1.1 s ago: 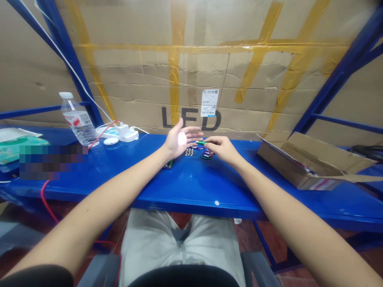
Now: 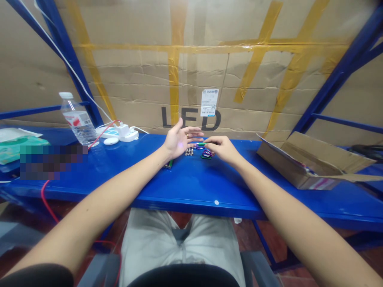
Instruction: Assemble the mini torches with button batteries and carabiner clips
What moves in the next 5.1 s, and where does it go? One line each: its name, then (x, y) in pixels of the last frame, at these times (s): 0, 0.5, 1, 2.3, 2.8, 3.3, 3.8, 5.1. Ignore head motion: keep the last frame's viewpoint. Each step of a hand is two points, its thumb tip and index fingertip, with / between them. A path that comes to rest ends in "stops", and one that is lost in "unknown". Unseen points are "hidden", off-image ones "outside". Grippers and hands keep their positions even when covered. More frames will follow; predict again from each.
left hand: (184, 115)/(201, 130) (184, 115)/(201, 130) (182, 116)/(201, 130) (182, 116)/(201, 130) (182, 116)/(201, 131) (202, 141)/(200, 140) (192, 138)/(192, 137) (190, 147)/(191, 146)

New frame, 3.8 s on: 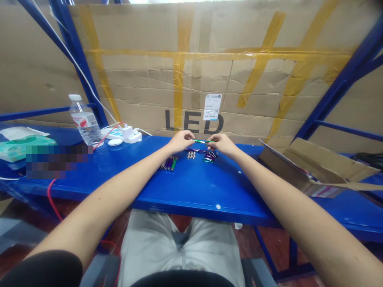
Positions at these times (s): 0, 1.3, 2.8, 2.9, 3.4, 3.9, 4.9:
green mini torch: (200, 142) (199, 149) (193, 150) (193, 150) hidden hidden hidden
green mini torch: (174, 163) (174, 163) hidden hidden (196, 149) (199, 149) (202, 151)
left hand: (195, 142)/(194, 141) (192, 150)/(193, 149) (183, 158)/(182, 160) (184, 160)/(184, 161) (198, 148)/(195, 150) (188, 160)/(187, 158) (182, 158)/(184, 158)
right hand: (207, 144)/(207, 143) (207, 147)/(203, 147) (186, 171)/(189, 171) (194, 174)/(195, 172) (198, 150)/(200, 145) (202, 153)/(202, 152) (204, 155)/(197, 154)

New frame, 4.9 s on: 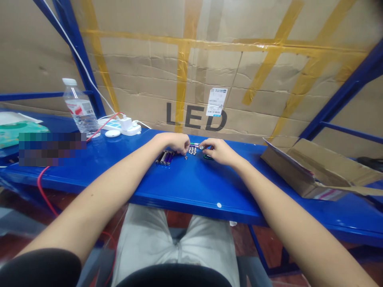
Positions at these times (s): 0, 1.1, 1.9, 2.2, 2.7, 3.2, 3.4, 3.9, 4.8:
green mini torch: (205, 147) (210, 138) (213, 135) (211, 136) (210, 137) (210, 137) (210, 137) (212, 138) (213, 136)
left hand: (182, 153)/(184, 154) (207, 140)/(208, 141) (206, 139)/(208, 139) (206, 140)/(206, 138) (205, 139)/(207, 140) (205, 137)/(207, 138) (206, 138)/(208, 138) (208, 142)/(210, 140) (207, 141)/(209, 141)
right hand: (205, 151)/(198, 149) (207, 144)/(206, 142) (212, 138)/(206, 135) (217, 137)/(205, 137) (211, 141)/(205, 138) (210, 142)/(207, 138) (210, 142)/(207, 138) (210, 142)/(208, 139) (217, 137)/(208, 130)

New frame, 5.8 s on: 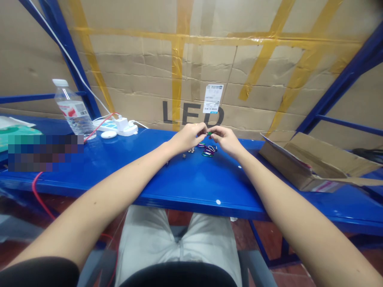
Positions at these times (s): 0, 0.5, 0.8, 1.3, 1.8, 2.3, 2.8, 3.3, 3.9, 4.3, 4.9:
green mini torch: (210, 133) (211, 134) (211, 134) (212, 133) (211, 132) (215, 135) (215, 133) (215, 133) (213, 134) (207, 140) (204, 147)
left hand: (204, 135)/(206, 135) (205, 135)/(207, 135) (207, 135)/(208, 136) (208, 137)/(209, 137) (207, 135)/(207, 134) (211, 139)/(210, 138) (211, 136)/(213, 136) (210, 137)/(212, 137) (208, 137)/(211, 137) (198, 140)/(203, 141) (187, 150)/(192, 154)
right hand: (211, 136)/(207, 134) (211, 136)/(206, 134) (211, 137)/(208, 135) (211, 136)/(209, 135) (212, 130)/(212, 131) (214, 127)/(216, 133) (215, 126)/(216, 132) (215, 127)/(218, 133) (213, 139)/(208, 135) (205, 145)/(204, 143) (204, 152)/(200, 151)

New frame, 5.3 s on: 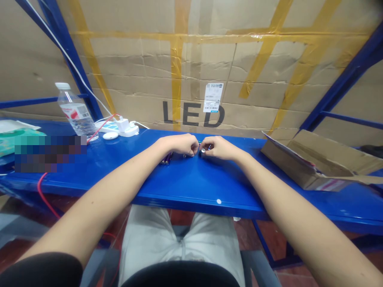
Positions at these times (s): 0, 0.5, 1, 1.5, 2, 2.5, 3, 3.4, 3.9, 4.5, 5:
green mini torch: (206, 148) (206, 147) (206, 147) (205, 148) (205, 147) (205, 146) (203, 143) (192, 130) (193, 130) (200, 137) (202, 136)
small silver torch end cap: (184, 156) (184, 156) (184, 156) (184, 156) (184, 156) (184, 156) (184, 156) (185, 155) (202, 136) (205, 138) (207, 136)
left hand: (190, 154)/(193, 156) (192, 153)/(194, 154) (201, 147)/(204, 148) (190, 150)/(193, 152) (190, 151)/(192, 153) (200, 146)/(205, 147) (201, 147)/(201, 144) (191, 126)/(191, 124) (196, 133)/(196, 131) (203, 140)/(204, 137) (201, 134)/(201, 141)
right hand: (206, 153)/(201, 152) (206, 153)/(202, 151) (204, 152)/(202, 150) (205, 153)/(203, 150) (204, 153)/(203, 150) (202, 153)/(204, 150) (199, 149)/(201, 147) (186, 150)/(191, 152) (202, 138)/(202, 139) (205, 138)/(207, 138) (207, 137)/(207, 141)

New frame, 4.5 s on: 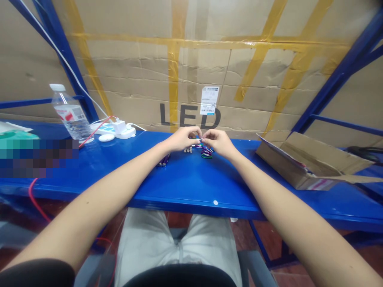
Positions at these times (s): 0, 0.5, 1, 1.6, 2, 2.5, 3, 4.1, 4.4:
green mini torch: (197, 139) (199, 138) (201, 139) (203, 140) (204, 140) (203, 141) stops
right hand: (201, 140)/(204, 140) (204, 139)/(203, 143) (206, 140)/(207, 146) (205, 142)/(212, 148) (204, 143)/(212, 148) (205, 144)/(212, 148) (205, 147)/(211, 151) (207, 145)/(214, 148) (208, 147)/(214, 151)

